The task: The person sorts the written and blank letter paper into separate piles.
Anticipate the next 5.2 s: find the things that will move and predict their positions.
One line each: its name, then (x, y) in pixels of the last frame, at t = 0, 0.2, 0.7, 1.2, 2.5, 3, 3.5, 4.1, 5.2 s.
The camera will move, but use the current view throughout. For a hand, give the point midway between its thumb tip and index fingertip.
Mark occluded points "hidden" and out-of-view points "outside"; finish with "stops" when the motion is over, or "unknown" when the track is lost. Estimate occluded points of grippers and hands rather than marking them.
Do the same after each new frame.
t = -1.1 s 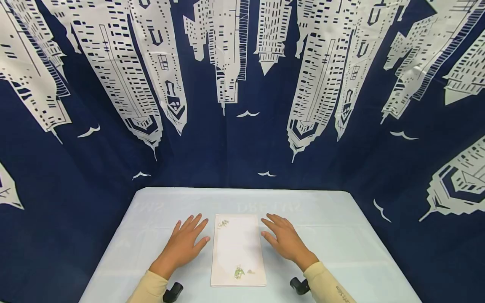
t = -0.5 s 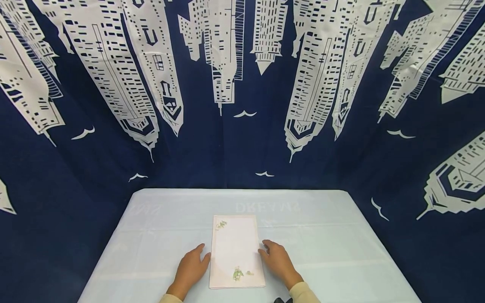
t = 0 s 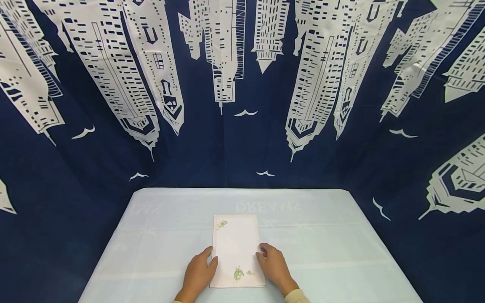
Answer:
blank floral letter paper: (236, 250) (237, 250) (237, 250) (226, 247) (177, 253) stops
written floral letter paper: hidden hidden hidden (241, 239) (241, 239) (241, 239) (241, 239) (231, 251) (273, 245)
left hand: (220, 253) (223, 255) (223, 259) (204, 254) (153, 262) (173, 251) (216, 247) (225, 252) (256, 247)
right hand: (263, 250) (262, 252) (263, 252) (254, 248) (212, 252) (233, 243) (260, 249) (262, 253) (305, 247)

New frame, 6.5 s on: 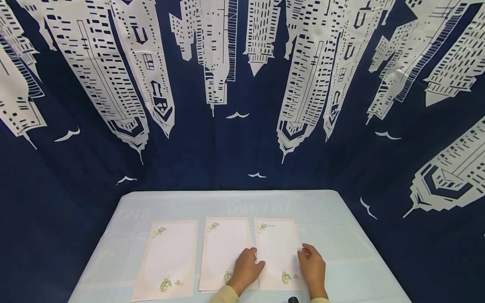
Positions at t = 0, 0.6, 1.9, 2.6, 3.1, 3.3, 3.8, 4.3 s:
blank floral letter paper: (227, 252) (227, 252) (229, 253) (200, 247) (177, 249) (173, 251) (169, 253) (169, 257)
left hand: (265, 256) (228, 247) (213, 254) (178, 256) (154, 259) (150, 259) (145, 263) (143, 266)
right hand: (308, 249) (272, 245) (256, 249) (230, 244) (208, 248) (204, 250) (199, 254) (203, 254)

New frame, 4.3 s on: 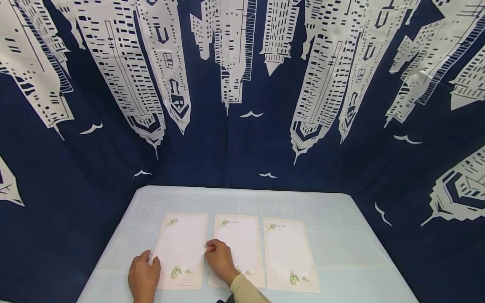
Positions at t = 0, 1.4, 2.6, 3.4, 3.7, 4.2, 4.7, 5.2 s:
written floral letter paper: (239, 249) (239, 249) (257, 247) (286, 250) (292, 253) stops
left hand: (156, 258) (222, 248) (236, 247) (268, 252) (273, 258) (269, 250) (247, 242) (222, 246)
right hand: (213, 250) (265, 253) (281, 247) (315, 252) (320, 254) (320, 254) (301, 248) (275, 245)

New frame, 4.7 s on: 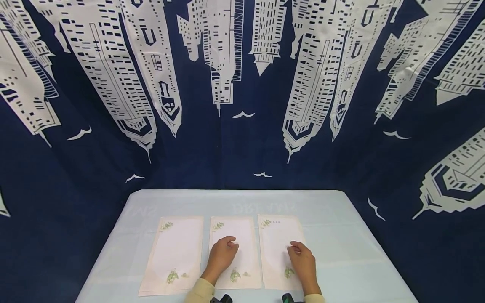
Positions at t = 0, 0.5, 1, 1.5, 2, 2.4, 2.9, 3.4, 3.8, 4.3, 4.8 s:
blank floral letter paper: (234, 251) (234, 251) (234, 251) (231, 253) (222, 249) (202, 248) (181, 253) (178, 255) stops
left hand: (242, 242) (217, 247) (220, 251) (218, 251) (202, 246) (182, 251) (159, 257) (153, 260) (154, 259) (181, 253) (215, 256)
right hand: (296, 246) (270, 245) (259, 249) (260, 247) (253, 244) (231, 243) (210, 249) (206, 251) (210, 249) (244, 245) (262, 251)

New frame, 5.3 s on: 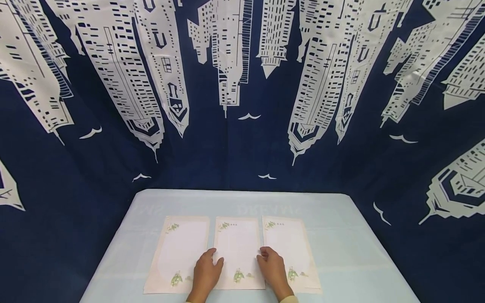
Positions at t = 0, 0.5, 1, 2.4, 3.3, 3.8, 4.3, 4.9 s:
written floral letter paper: (238, 252) (242, 255) (248, 255) (287, 253) stops
blank floral letter paper: hidden hidden (235, 243) (235, 243) (235, 243) (235, 243) (242, 252) (239, 254)
left hand: (225, 255) (220, 254) (228, 252) (269, 255) (246, 245) (224, 249) (223, 249) (219, 249)
right hand: (264, 253) (266, 252) (276, 248) (315, 253) (289, 250) (268, 250) stops

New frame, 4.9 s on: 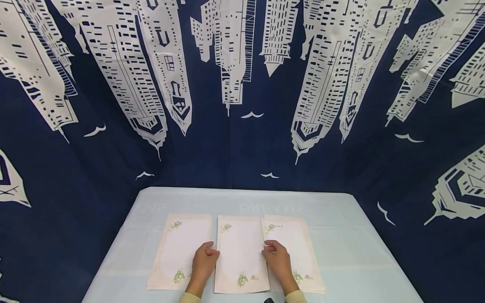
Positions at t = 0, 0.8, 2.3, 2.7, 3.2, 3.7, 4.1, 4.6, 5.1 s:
blank floral letter paper: (241, 253) (209, 249) (181, 251) stops
written floral letter paper: hidden (245, 247) (245, 247) (245, 247) (245, 247) (244, 254) (246, 254) (254, 253) (276, 252)
left hand: (221, 247) (189, 247) (163, 250) (193, 248) (221, 249) (226, 247) (224, 248) (228, 250) (253, 246)
right hand: (269, 247) (235, 241) (223, 248) (248, 248) (273, 252) (271, 252) (270, 252) (276, 249) (299, 250)

